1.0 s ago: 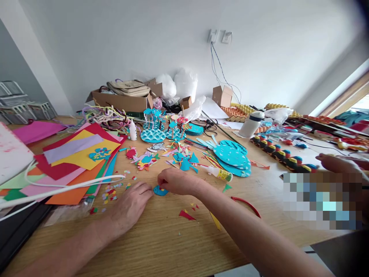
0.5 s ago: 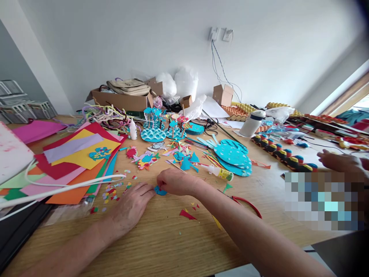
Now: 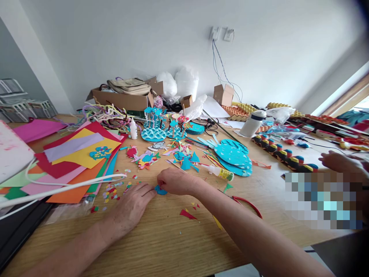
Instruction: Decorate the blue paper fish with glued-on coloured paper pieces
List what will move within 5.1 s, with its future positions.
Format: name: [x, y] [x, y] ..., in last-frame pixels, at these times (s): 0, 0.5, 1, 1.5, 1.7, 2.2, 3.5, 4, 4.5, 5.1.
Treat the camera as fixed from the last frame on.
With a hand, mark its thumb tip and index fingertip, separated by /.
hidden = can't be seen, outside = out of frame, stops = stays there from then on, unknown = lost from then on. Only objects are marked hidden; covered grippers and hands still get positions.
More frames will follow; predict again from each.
left hand: [146, 196]/[158, 194] [146, 196]/[158, 194] [145, 197]/[157, 194] [144, 196]/[158, 194] [144, 197]/[158, 194] [145, 196]/[158, 195] [131, 181]/[140, 180] [110, 193]/[117, 196] [126, 187]/[131, 188] [126, 184]/[129, 188]
right hand: [163, 186]/[161, 188] [163, 186]/[162, 187] [164, 187]/[162, 187] [163, 184]/[161, 186] [163, 187]/[161, 188] [163, 187]/[161, 188] [169, 186]/[168, 189] [170, 198]/[171, 200] [181, 192]/[180, 198] [181, 195]/[181, 201]

